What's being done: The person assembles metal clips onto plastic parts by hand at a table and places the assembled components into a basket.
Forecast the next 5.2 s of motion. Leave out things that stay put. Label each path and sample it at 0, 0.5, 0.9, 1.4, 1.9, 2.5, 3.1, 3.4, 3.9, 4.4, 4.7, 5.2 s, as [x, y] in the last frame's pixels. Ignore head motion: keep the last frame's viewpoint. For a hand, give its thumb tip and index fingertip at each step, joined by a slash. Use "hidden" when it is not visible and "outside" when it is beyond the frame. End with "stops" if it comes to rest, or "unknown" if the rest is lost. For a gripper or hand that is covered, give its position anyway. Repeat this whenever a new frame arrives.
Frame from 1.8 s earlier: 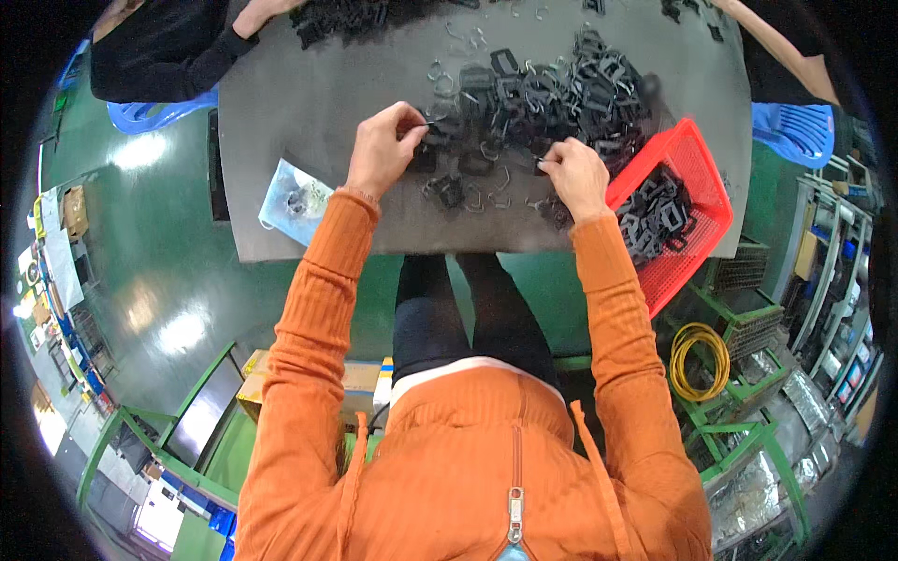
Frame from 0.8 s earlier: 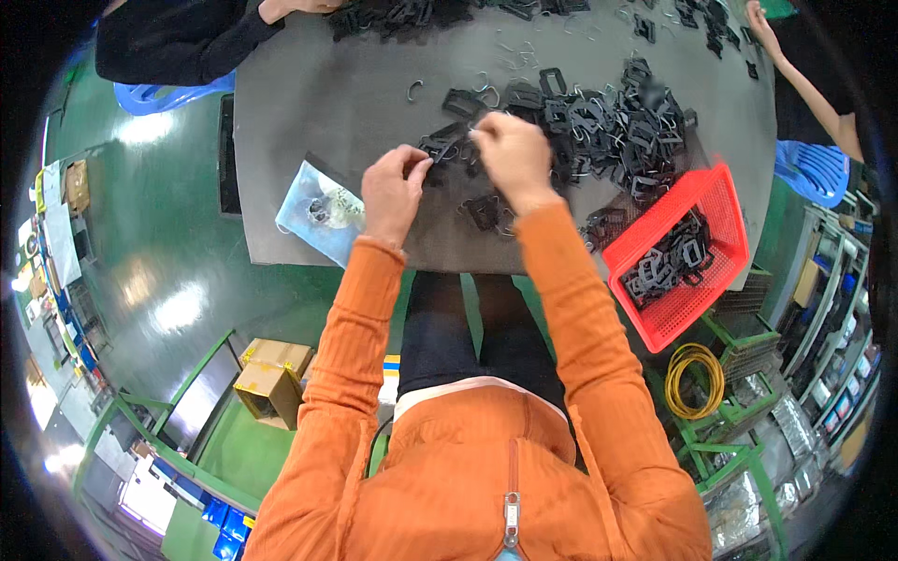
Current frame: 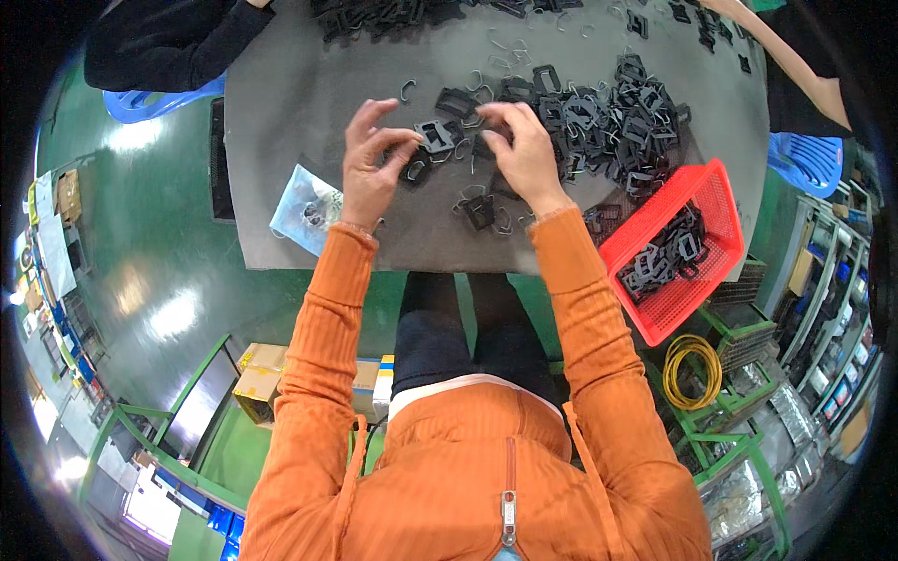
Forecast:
black plastic buckle: [456, 104] [456, 104] [456, 104] [456, 104] [456, 104] [456, 104] [458, 109] [675, 219] hidden hidden hidden hidden
black plastic buckle: hidden hidden hidden hidden hidden hidden [397, 139] [649, 220] hidden hidden hidden hidden
left hand: [413, 146]/[415, 140] [394, 128]/[396, 123] [395, 118]/[395, 114] [416, 127]/[422, 119] [405, 135]/[412, 132] [393, 110]/[389, 103] [390, 147]/[382, 140] [644, 217]/[640, 203] [495, 117]/[492, 97] [421, 89]/[422, 89] [398, 121]/[404, 108] [361, 99]/[375, 108]
right hand: [486, 138]/[484, 111] [444, 128]/[440, 106] [447, 161]/[439, 150] [461, 123]/[452, 109] [455, 131]/[456, 121] [441, 137]/[442, 128] [458, 111]/[473, 96] [665, 226]/[678, 215] [543, 124]/[561, 104] [497, 95]/[507, 84] [482, 82]/[494, 82] [430, 83]/[454, 81]

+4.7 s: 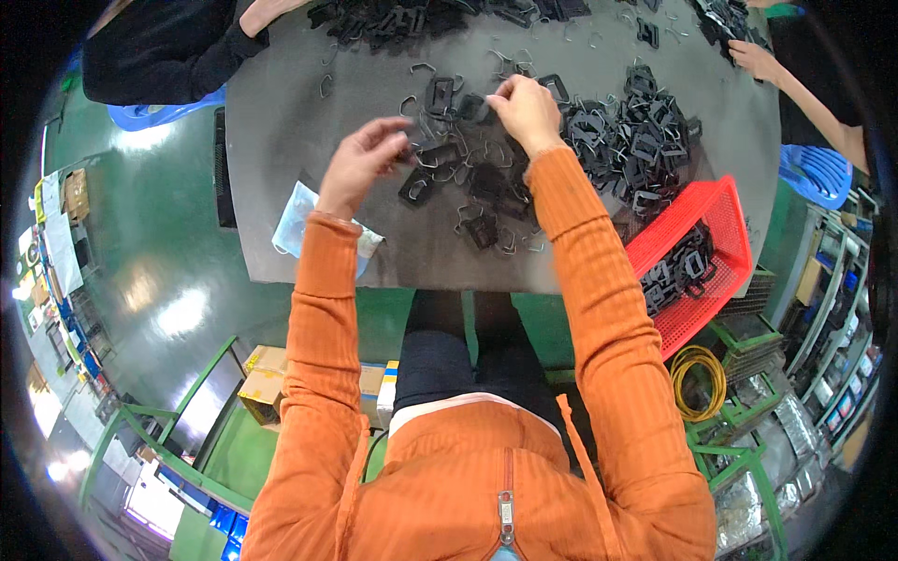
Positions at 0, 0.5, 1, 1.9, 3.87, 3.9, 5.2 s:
left hand: [401, 139]/[408, 124] [362, 118]/[376, 127] [443, 148]/[433, 118] [433, 131]/[437, 125] [407, 153]/[397, 138] [407, 154]/[399, 142] [427, 182]/[413, 169]
right hand: [489, 97]/[501, 97] [435, 98]/[460, 95] [557, 114]/[561, 126] [543, 120]/[552, 129] [496, 127]/[497, 102] [496, 129]/[497, 101] [480, 185]/[492, 161]

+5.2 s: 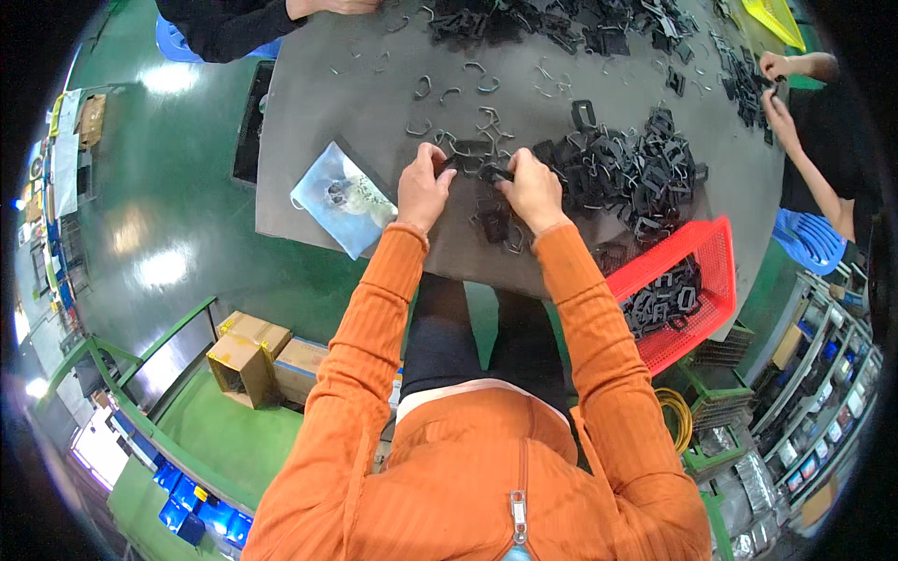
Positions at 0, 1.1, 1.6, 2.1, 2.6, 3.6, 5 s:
left hand: [452, 172]/[441, 157] [463, 161]/[453, 147] [627, 219]/[618, 210] [512, 239]/[530, 211] [444, 144]/[452, 139] [539, 111]/[518, 89] [516, 116]/[517, 129]
right hand: [500, 186]/[515, 166] [631, 178]/[617, 176] [671, 298]/[668, 298] [570, 247]/[607, 237] [534, 162]/[542, 148] [592, 172]/[601, 173] [562, 135]/[584, 122]

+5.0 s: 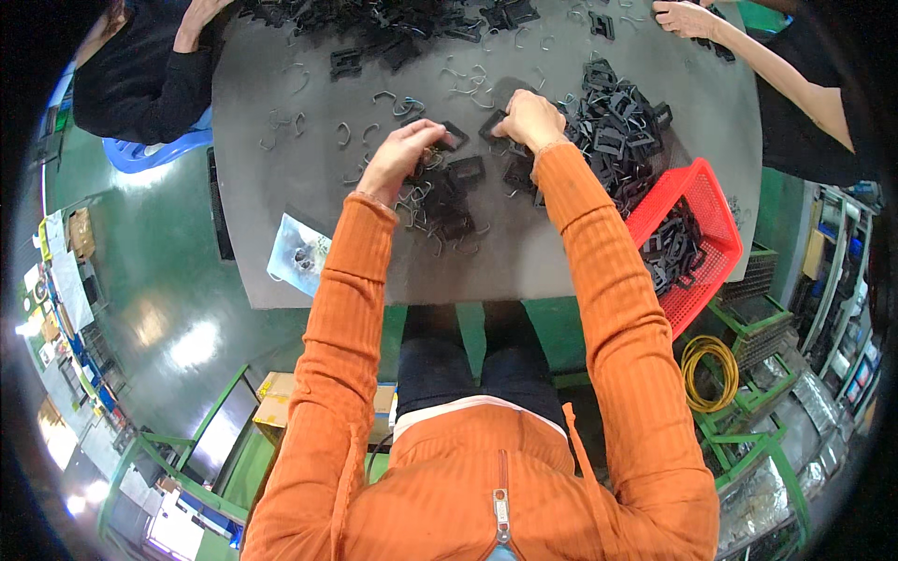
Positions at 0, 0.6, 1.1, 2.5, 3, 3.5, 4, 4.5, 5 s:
black plastic buckle: hidden hidden hidden hidden [455, 228] [455, 228] [420, 221] [384, 185] hidden
black plastic buckle: hidden hidden hidden hidden [439, 182] [439, 182] [434, 185] [524, 186] [659, 278]
left hand: [439, 130]/[448, 141] [663, 247]/[656, 232] [512, 193]/[511, 170] [382, 171]/[373, 166] [389, 188]/[402, 187] [621, 235]/[613, 201] [427, 219]/[414, 213] [384, 182]/[389, 176] [570, 216]/[567, 186]
right hand: [500, 128]/[518, 105] [675, 253]/[686, 240] [551, 171]/[548, 156] [456, 206]/[460, 172] [515, 202]/[531, 188] [691, 255]/[708, 248] [448, 179]/[452, 161] [533, 178]/[543, 166] [649, 280]/[653, 275]

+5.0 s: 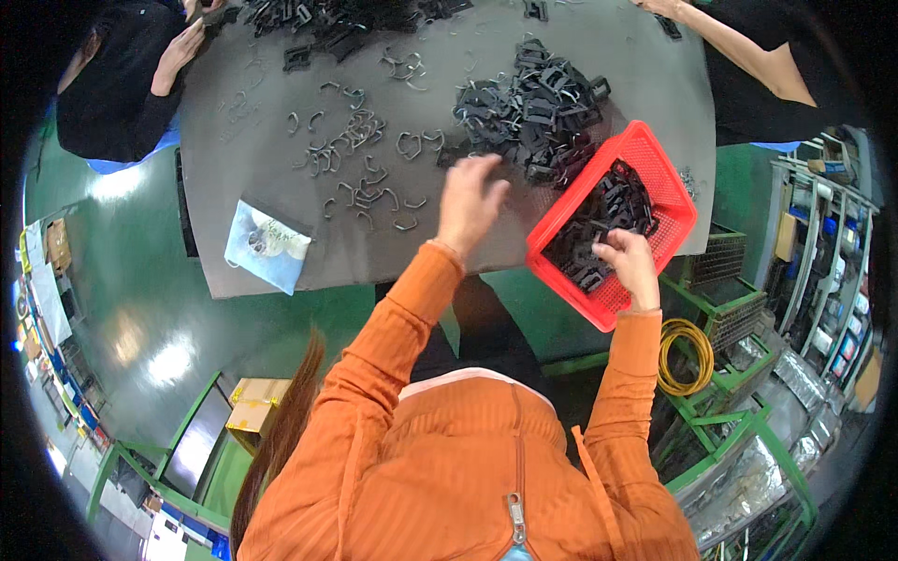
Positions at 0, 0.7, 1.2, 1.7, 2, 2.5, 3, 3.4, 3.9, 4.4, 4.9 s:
bunch of metal hooks: [354, 151] [354, 151] [354, 151] [354, 151] [354, 151] [354, 151] [354, 151] [339, 158] [325, 164] [309, 163] [309, 163]
left hand: [504, 186]/[499, 157] [435, 147]/[437, 114] [375, 144]/[372, 121] [392, 144]/[364, 122] [371, 132]/[364, 114] [305, 100]/[314, 97] [416, 123]/[410, 114] [345, 155]/[347, 139] [291, 176]/[298, 163] [275, 212]/[277, 197] [257, 268]/[250, 256]
right hand: [596, 247]/[600, 242] [564, 194]/[606, 165] [497, 152]/[518, 109] [444, 77]/[449, 70] [519, 68]/[521, 63] [573, 99]/[566, 97] [564, 116]/[572, 89] [361, 101]/[384, 59] [334, 173]/[351, 132] [411, 157]/[432, 125] [424, 178]/[427, 145]

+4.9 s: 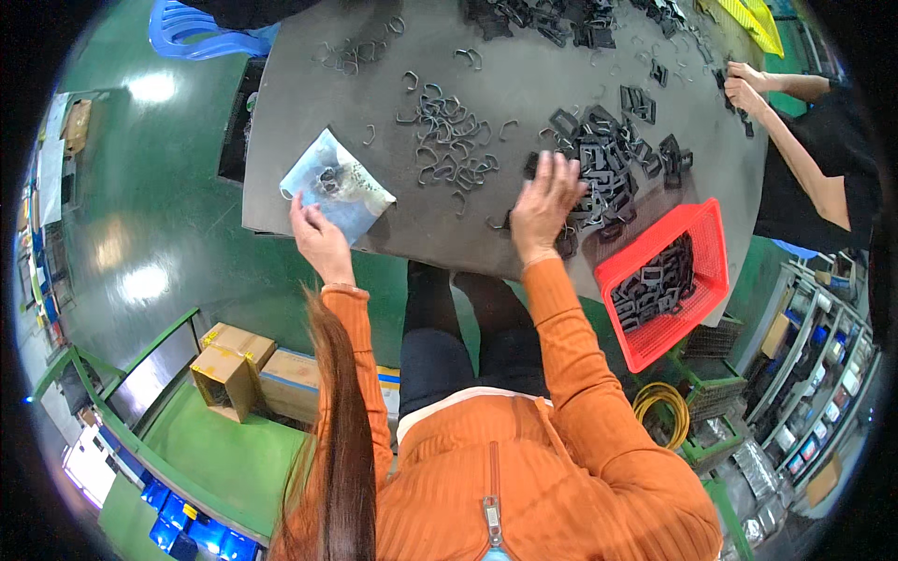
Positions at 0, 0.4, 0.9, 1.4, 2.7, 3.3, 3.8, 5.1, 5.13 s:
light blue printed pouch: [337, 188] [341, 189] [345, 199] [329, 211] [281, 233] [275, 248] [280, 211] [393, 223] [393, 223]
left hand: [318, 207]/[312, 191] [340, 202]/[302, 204] [350, 215]/[329, 217] [337, 229]/[319, 233] [304, 253]/[293, 239] [301, 265]/[291, 254] [313, 235]/[299, 228] [596, 276]/[618, 257] [594, 276]/[615, 257]
right hand: [528, 182]/[546, 153] [433, 123]/[471, 92] [352, 53]/[357, 22] [422, 200]/[461, 159] [393, 234]/[381, 191] [386, 205]/[358, 168] [244, 121]/[237, 89] [708, 318]/[710, 310] [711, 314]/[713, 307]

